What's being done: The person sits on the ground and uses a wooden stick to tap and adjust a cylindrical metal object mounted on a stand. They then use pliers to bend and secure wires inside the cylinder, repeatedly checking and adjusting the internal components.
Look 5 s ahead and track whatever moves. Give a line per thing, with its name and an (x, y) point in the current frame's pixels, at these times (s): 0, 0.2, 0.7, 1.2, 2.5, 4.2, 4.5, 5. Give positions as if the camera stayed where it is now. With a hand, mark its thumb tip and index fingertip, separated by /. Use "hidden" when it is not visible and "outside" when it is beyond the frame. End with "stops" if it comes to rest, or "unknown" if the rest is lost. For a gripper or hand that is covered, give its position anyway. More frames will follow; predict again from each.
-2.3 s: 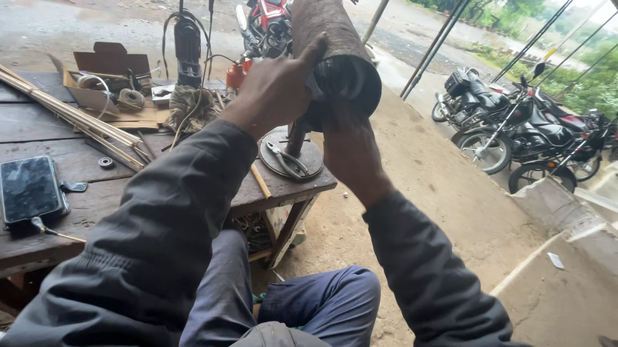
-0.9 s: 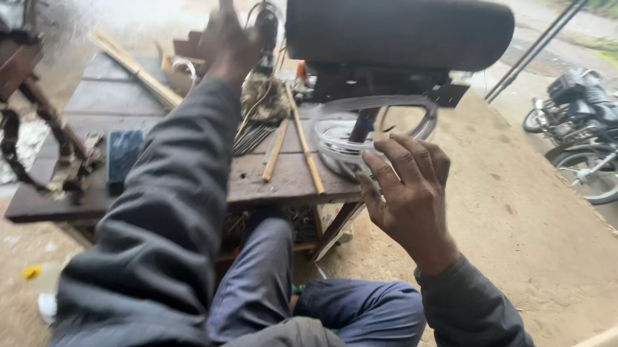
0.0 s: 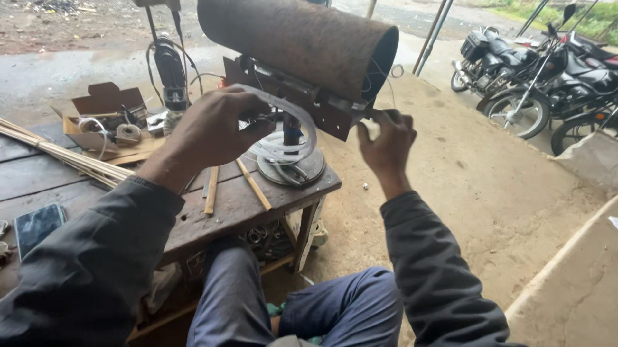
rusty metal cylinder (motor stator): (299, 43) (309, 56) (311, 74) (323, 76) (308, 52) (296, 115) (308, 80) (308, 80)
coil of white wire: (278, 123) (286, 125) (253, 139) stops
left hand: (273, 121)/(266, 111) (285, 139)/(282, 124) (290, 95)/(274, 38) (296, 62)/(302, 37) (282, 81)/(288, 18) (206, 132)/(202, 133) (253, 218)/(252, 210) (268, 143)/(269, 125)
right hand: (360, 119)/(364, 106) (347, 140)/(350, 121) (287, 165)/(298, 135) (325, 101)/(318, 88) (275, 82)/(276, 76) (316, 128)/(317, 120) (295, 183)/(299, 173) (276, 180)/(287, 171)

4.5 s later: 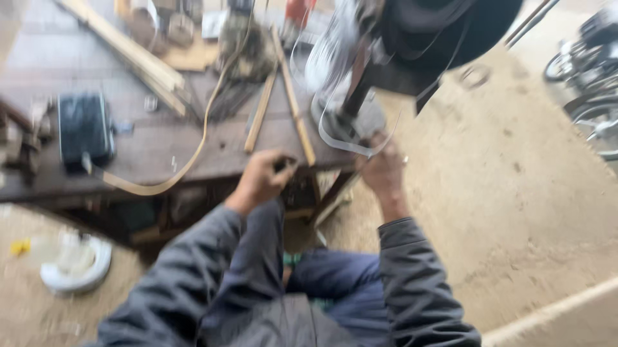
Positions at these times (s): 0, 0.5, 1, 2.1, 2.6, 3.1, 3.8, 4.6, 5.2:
rusty metal cylinder (motor stator): (444, 34) (444, 34) (444, 34) outside outside outside outside outside hidden
metal pliers: (343, 127) (338, 123) (351, 183) (331, 241) stops
left hand: (295, 166)/(296, 157) (353, 86)/(361, 62) (418, 68)/(422, 37) (433, 15)/outside (455, 5)/(442, 5) (389, 27)/(419, 21) (452, 4)/outside (449, 9)/outside unknown
right hand: (353, 142)/(362, 131) (332, 132)/(347, 124) (356, 192)/(351, 194) (335, 246)/(334, 252) stops

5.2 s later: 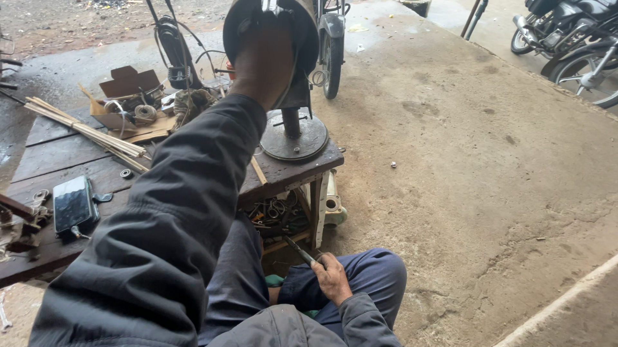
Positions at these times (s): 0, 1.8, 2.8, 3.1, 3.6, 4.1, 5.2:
metal pliers: (304, 254) (361, 207) hidden hidden hidden hidden hidden
right hand: (311, 258)/(316, 263) (361, 225)/(354, 210) (307, 41)/(320, 21) (297, 46)/(310, 28) (289, 43)/(298, 28) (293, 44)/(304, 26) (244, 17)/outside

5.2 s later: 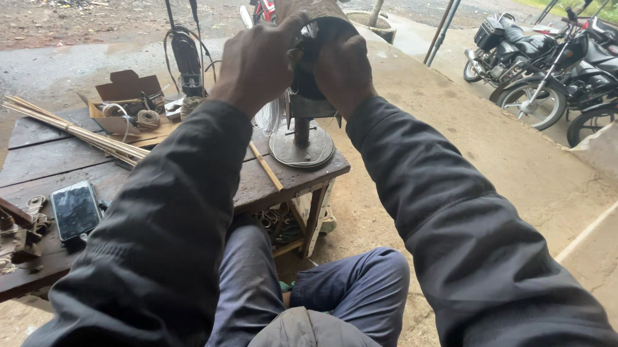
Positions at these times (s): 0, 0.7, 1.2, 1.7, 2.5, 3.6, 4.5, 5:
rusty metal cylinder (motor stator): (317, 40) (321, 58) (320, 52) (317, 49) (313, 44) (309, 38) (307, 32) (308, 32)
metal pliers: hidden (352, 53) (345, 96) hidden hidden hidden hidden hidden
left hand: (297, 49)/(306, 5) (302, 29)/(311, 6) (314, 31)/(306, 16) unknown
right hand: (297, 40)/(300, 20) (374, 58)/(383, 34) (364, 94)/(372, 86) (346, 69)/(360, 49) (338, 59)/(347, 34) (336, 58)/(344, 37) (335, 61)/(343, 39) (337, 62)/(344, 42)

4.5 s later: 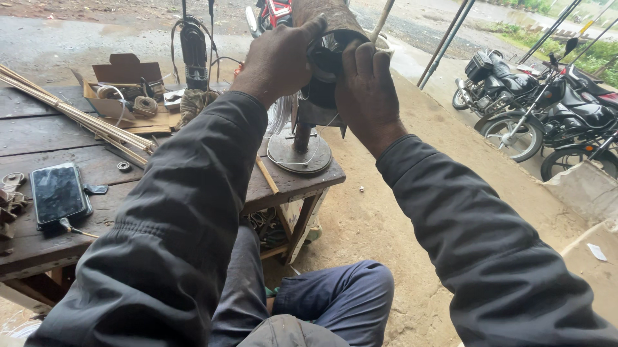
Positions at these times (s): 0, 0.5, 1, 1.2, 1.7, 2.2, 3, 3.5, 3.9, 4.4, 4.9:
rusty metal cylinder (motor stator): (328, 43) (328, 44) (328, 42) (328, 43) (328, 38) (327, 39) (326, 39) (326, 37) (325, 38) (329, 38) (335, 59)
left hand: (313, 57)/(330, 6) (309, 59)/(327, 9) (308, 60)/(325, 11) (307, 59)/(326, 13) (308, 60)/(326, 12) (309, 60)/(325, 11) (305, 62)/(324, 13) (303, 62)/(322, 15) (310, 58)/(322, 18) (322, 43)/(326, 29) (321, 44)/(326, 28)
right hand: (351, 75)/(360, 55) (352, 75)/(361, 58) (352, 73)/(361, 54) (349, 74)/(359, 56) (349, 74)/(359, 55) (352, 73)/(361, 56) (349, 72)/(358, 50) (350, 70)/(361, 61) (349, 70)/(361, 59) (354, 70)/(364, 67) (387, 88)/(390, 67)

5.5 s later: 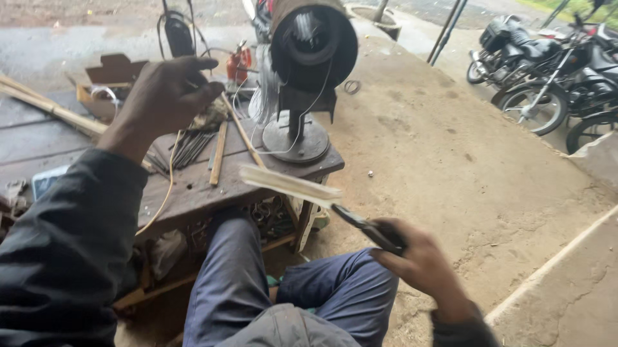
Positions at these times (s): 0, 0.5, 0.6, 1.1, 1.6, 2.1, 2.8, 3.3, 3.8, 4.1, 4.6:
rusty metal cylinder (motor stator): (312, 40) (312, 40) (312, 40) (312, 40) (312, 36) (312, 40) (345, 39) (330, 21) (327, 18) (325, 16) (325, 10)
metal pliers: (370, 229) (286, 189) (282, 188) (314, 230) (319, 256) (324, 248) (398, 53) hidden hidden hidden hidden
translucent white plastic strip: (290, 185) (253, 134) (264, 136) (259, 141) (264, 143) (268, 145) stops
left hand: (222, 86)/(216, 58) (246, 223)/(245, 213) (252, 232)/(251, 222) (250, 141)/(247, 122) (315, 100)/(324, 64) (283, 67)/(262, 21) (335, 51)/(341, 16) (338, 59)/(333, 17) (334, 57)/(336, 10) (335, 58)/(340, 2) (331, 60)/(333, 8)
right hand: (371, 253)/(375, 223) (281, 188)/(277, 193) (277, 192)/(274, 195) (310, 243)/(308, 245) (308, 264)/(310, 266) (315, 256)/(314, 257) (409, 77)/(415, 65) (353, 47)/(371, 23) (340, 29)/(360, 2) (351, 36)/(366, 15) (331, 39)/(344, 14)

